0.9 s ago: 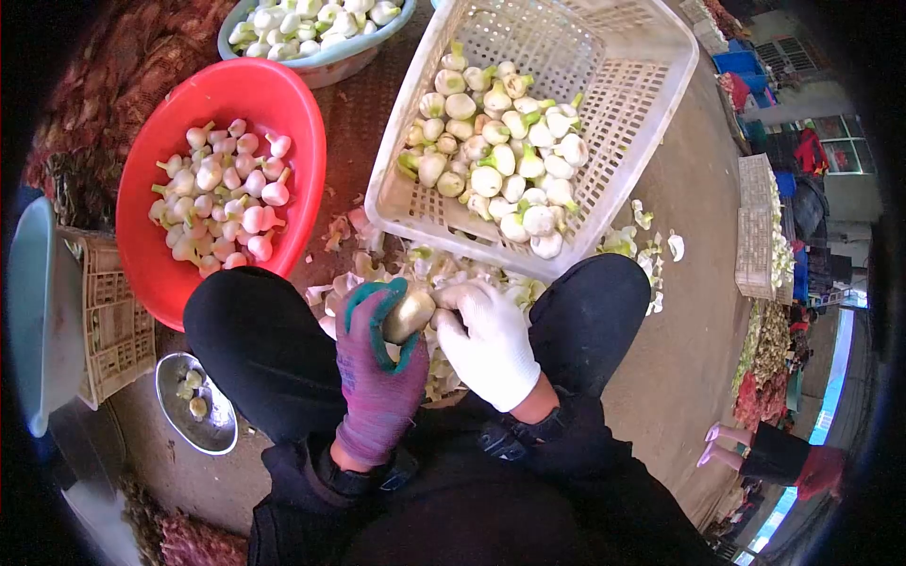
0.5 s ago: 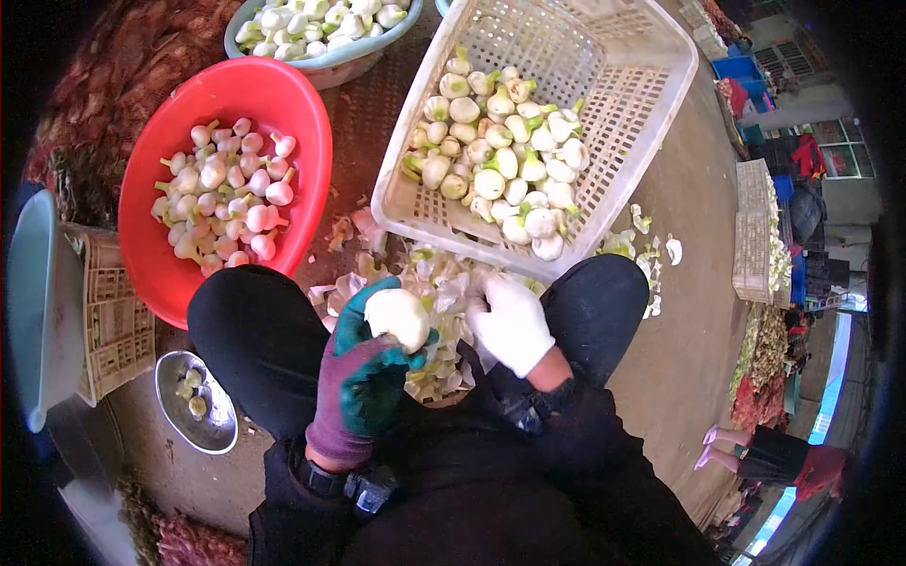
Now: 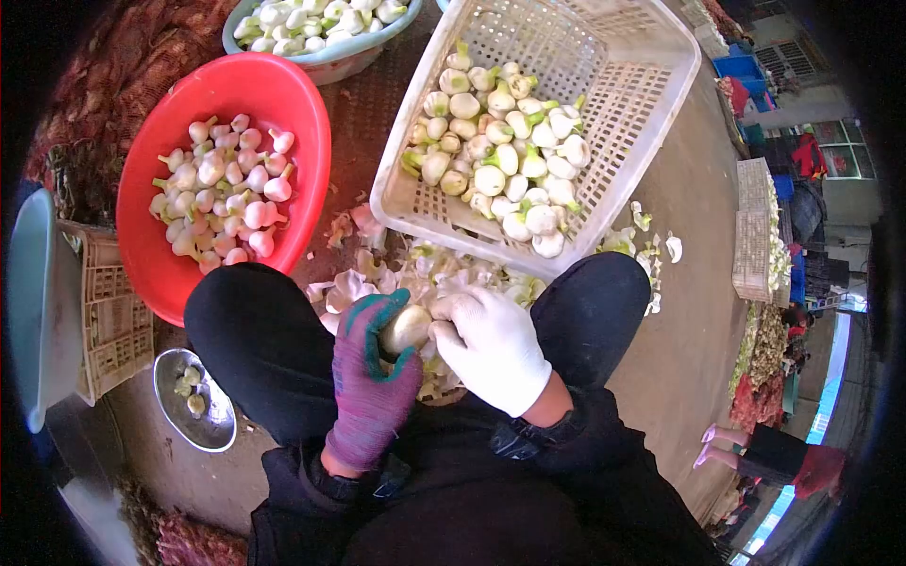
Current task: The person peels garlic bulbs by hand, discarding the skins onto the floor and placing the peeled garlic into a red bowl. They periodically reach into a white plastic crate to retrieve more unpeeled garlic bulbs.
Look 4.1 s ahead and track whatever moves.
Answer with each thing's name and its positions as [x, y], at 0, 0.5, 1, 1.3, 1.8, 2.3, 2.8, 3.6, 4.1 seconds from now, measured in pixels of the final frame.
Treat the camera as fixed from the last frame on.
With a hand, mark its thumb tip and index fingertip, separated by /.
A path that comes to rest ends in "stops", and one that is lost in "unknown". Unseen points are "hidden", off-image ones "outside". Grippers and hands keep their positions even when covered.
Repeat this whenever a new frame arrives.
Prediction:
white garlic bulb: [405, 328] [392, 338] [410, 343] [411, 346] [410, 315] [413, 313] [233, 229] hidden hidden
white garlic bulb: [542, 219] [542, 219] [542, 219] [542, 219] [542, 219] [542, 219] [542, 219] [425, 300] [412, 318]
large piece of white garlic skin: hidden hidden hidden hidden [446, 300] [436, 308] [471, 235] hidden hidden
left hand: [411, 354]/[397, 298] [383, 354]/[390, 299] [427, 359]/[421, 303] [432, 373]/[423, 300] [414, 333]/[413, 287] [424, 330]/[421, 295] [203, 263]/[258, 216] [425, 319]/[415, 268] [412, 341]/[400, 291]
right hand: [438, 329]/[441, 315] [477, 307]/[483, 302] [439, 331]/[437, 324] [440, 340]/[437, 333] [459, 295]/[451, 294] [434, 320]/[433, 308] [501, 237]/[493, 224] [445, 308]/[428, 271] [447, 322]/[450, 308]

